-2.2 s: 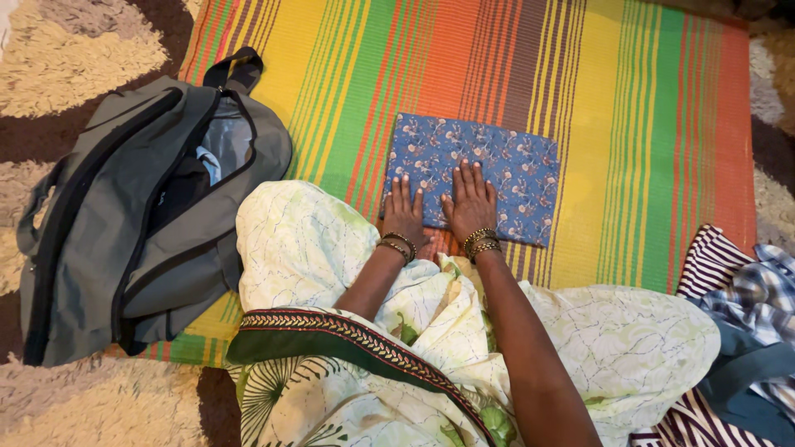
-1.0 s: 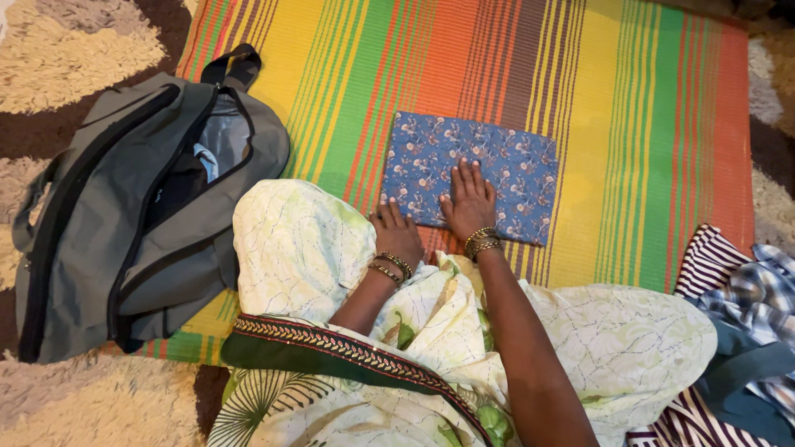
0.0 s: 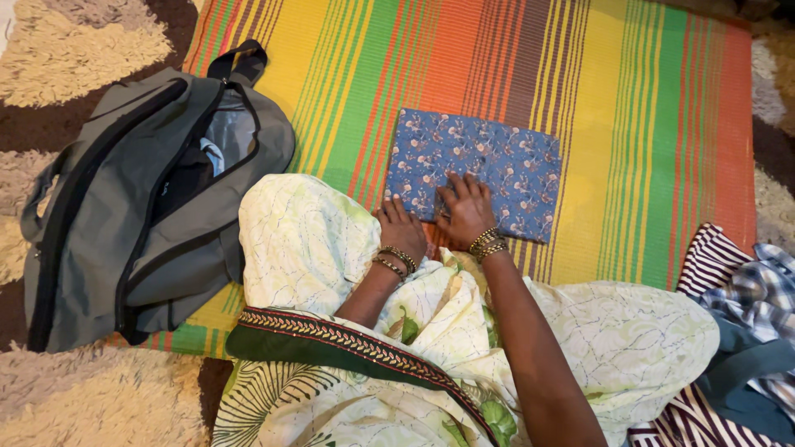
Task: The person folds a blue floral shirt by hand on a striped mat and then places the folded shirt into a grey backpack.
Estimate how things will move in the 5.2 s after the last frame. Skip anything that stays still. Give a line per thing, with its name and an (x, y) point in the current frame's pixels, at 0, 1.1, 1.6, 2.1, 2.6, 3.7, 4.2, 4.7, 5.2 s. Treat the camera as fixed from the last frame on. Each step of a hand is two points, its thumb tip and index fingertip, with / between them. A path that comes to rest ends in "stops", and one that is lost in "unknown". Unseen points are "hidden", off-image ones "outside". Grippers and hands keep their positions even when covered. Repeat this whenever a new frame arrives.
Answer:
left hand: (427, 237)/(409, 210) (448, 234)/(435, 218) (442, 229)/(430, 223) (445, 229)/(430, 222) (451, 230)/(433, 221) (456, 229)/(435, 220) (455, 227)/(439, 215) (456, 228)/(439, 214) (455, 225)/(434, 220)
right hand: (439, 220)/(441, 189) (445, 210)/(447, 204) (445, 213)/(447, 209) (449, 213)/(453, 208) (450, 211)/(450, 208) (467, 201)/(462, 180) stops

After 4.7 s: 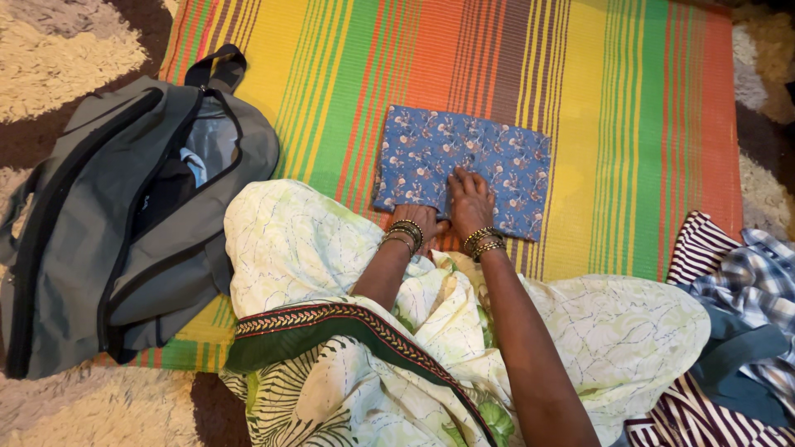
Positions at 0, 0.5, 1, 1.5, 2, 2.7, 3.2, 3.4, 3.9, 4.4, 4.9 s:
blue floral shirt: (463, 171) (462, 172) (460, 170) (461, 170) (461, 170) (461, 171) (459, 168) (460, 168) (467, 171) (465, 178) (475, 123)
left hand: (446, 225)/(429, 212) (445, 223)/(424, 218) (432, 233)/(417, 212) (437, 235)/(420, 200) (437, 227)/(417, 209) (439, 232)/(421, 209) (433, 197)/(418, 175) (433, 200)/(408, 167) (410, 203)/(388, 171) (392, 188)/(376, 162) (373, 71)/(371, 62)
right hand: (455, 201)/(451, 177) (453, 197)/(450, 176) (456, 200)/(450, 176) (456, 200)/(449, 176) (458, 200)/(449, 176) (455, 199)/(449, 176) (420, 204)/(420, 173) (426, 202)/(432, 174) (522, 206)/(548, 209) (540, 215)/(554, 206) (613, 121)/(630, 103)

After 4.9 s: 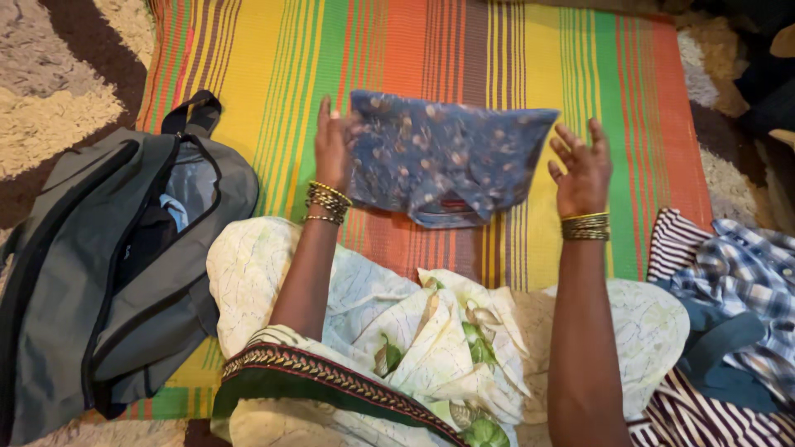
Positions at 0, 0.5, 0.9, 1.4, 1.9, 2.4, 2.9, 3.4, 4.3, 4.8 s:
blue floral shirt: (445, 158) (434, 155) (427, 158) (421, 199) (409, 202) (414, 174) (413, 173) (379, 185) (75, 259) (98, 254)
grey backpack: (117, 276) (117, 276) (117, 276) (117, 276) (117, 276) (117, 276) (117, 276) (134, 259) (83, 270) (96, 269)
left hand: (341, 118)/(340, 109) (364, 179)/(341, 159) (360, 180)/(340, 168) (352, 207)/(324, 202) (353, 207)/(318, 189) (341, 204)/(317, 191) (246, 201)/(223, 179) (71, 214)/(57, 209) outside outside
right hand: (575, 147)/(588, 128) (501, 182)/(521, 170) (491, 189)/(501, 188) (469, 237)/(502, 210) (404, 244)/(400, 231) (428, 190)/(422, 164) (424, 183)/(425, 167) (374, 161)/(374, 159) (41, 253)/(72, 239) (138, 239)/(136, 228)

